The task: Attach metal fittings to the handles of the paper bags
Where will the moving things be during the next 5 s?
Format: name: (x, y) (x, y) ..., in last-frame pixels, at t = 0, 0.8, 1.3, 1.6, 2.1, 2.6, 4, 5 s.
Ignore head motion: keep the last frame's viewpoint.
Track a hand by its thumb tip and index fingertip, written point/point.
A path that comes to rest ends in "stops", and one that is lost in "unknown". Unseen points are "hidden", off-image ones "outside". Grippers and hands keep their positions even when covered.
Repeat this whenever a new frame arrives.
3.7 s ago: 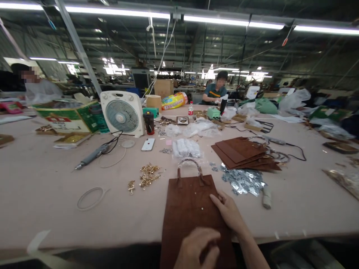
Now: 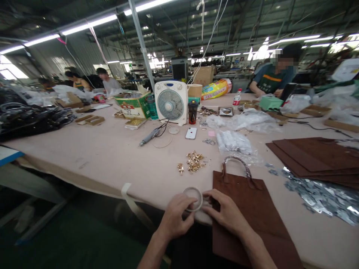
thin white tape roll: (192, 199) (189, 196) (187, 193) (187, 192) hidden hidden (152, 172) (152, 172)
left hand: (191, 212)/(198, 204) (196, 206)/(198, 199) (202, 202)/(205, 204) (203, 202)/(204, 205) (191, 188)/(195, 190) (158, 169)/(163, 166) (196, 163)/(199, 159) (246, 177)/(248, 176)
right hand: (205, 208)/(202, 199) (207, 205)/(205, 205) (208, 204)/(205, 205) (208, 203)/(206, 206) (217, 201)/(215, 201) (218, 194)/(217, 197) (271, 201)/(270, 201) (282, 197)/(277, 201)

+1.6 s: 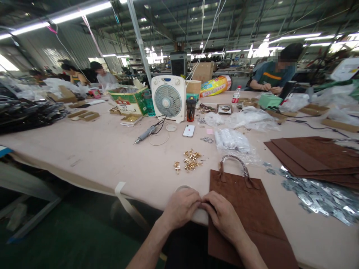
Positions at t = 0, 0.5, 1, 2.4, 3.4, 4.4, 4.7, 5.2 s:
thin white tape roll: (184, 192) hidden hidden (148, 171) stops
left hand: (200, 203)/(201, 206) (188, 189)/(191, 191) (154, 168)/(159, 165) (194, 162)/(196, 158) (245, 178)/(247, 176) (279, 205)/(283, 205) (279, 206)/(282, 206) (278, 206)/(275, 200)
right hand: (205, 204)/(203, 207) (214, 202)/(213, 202) (216, 195)/(215, 198) (270, 203)/(269, 202) (282, 199)/(276, 202) (287, 199)/(282, 200) (285, 198)/(280, 197) (286, 200)/(278, 194)

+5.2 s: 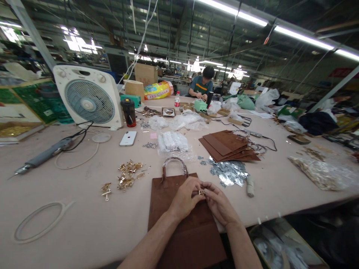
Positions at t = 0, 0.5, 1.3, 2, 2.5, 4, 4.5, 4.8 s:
left hand: (203, 197)/(200, 193) (204, 200)/(197, 187) (202, 198)/(200, 189) (202, 198)/(196, 187) (204, 202)/(196, 188) (201, 196)/(200, 191) (205, 195)/(204, 188) (204, 191)/(202, 186)

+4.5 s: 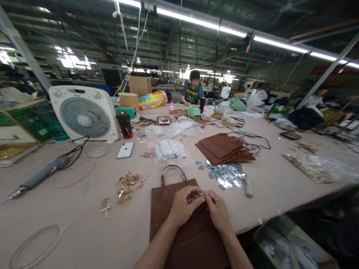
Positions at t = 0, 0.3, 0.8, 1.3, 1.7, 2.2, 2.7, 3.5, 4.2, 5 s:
brown bag panel with handle: (186, 232) (186, 232) (186, 232) (186, 232) (186, 232) (186, 232) (186, 232) (178, 234) (177, 218) (176, 216)
small gold metal fitting: (201, 194) (199, 193) (201, 193) (200, 193) (201, 196) (201, 197) (194, 193) (183, 188) (189, 180) (185, 183)
left hand: (204, 200)/(202, 193) (202, 196)/(201, 191) (201, 195)/(201, 196) (200, 196)/(200, 188) (200, 195)/(203, 194) (202, 198)/(205, 195) (204, 204)/(207, 196) (154, 193)/(147, 184) (163, 183)/(177, 185) (160, 185)/(176, 182)
right hand: (204, 193)/(199, 196) (205, 196)/(202, 192) (204, 198)/(203, 194) (204, 197)/(204, 198) (205, 198)/(204, 201) (205, 196)/(202, 196) (205, 197)/(200, 196) (182, 185)/(182, 183) (192, 180)/(192, 177) (189, 182)/(188, 180)

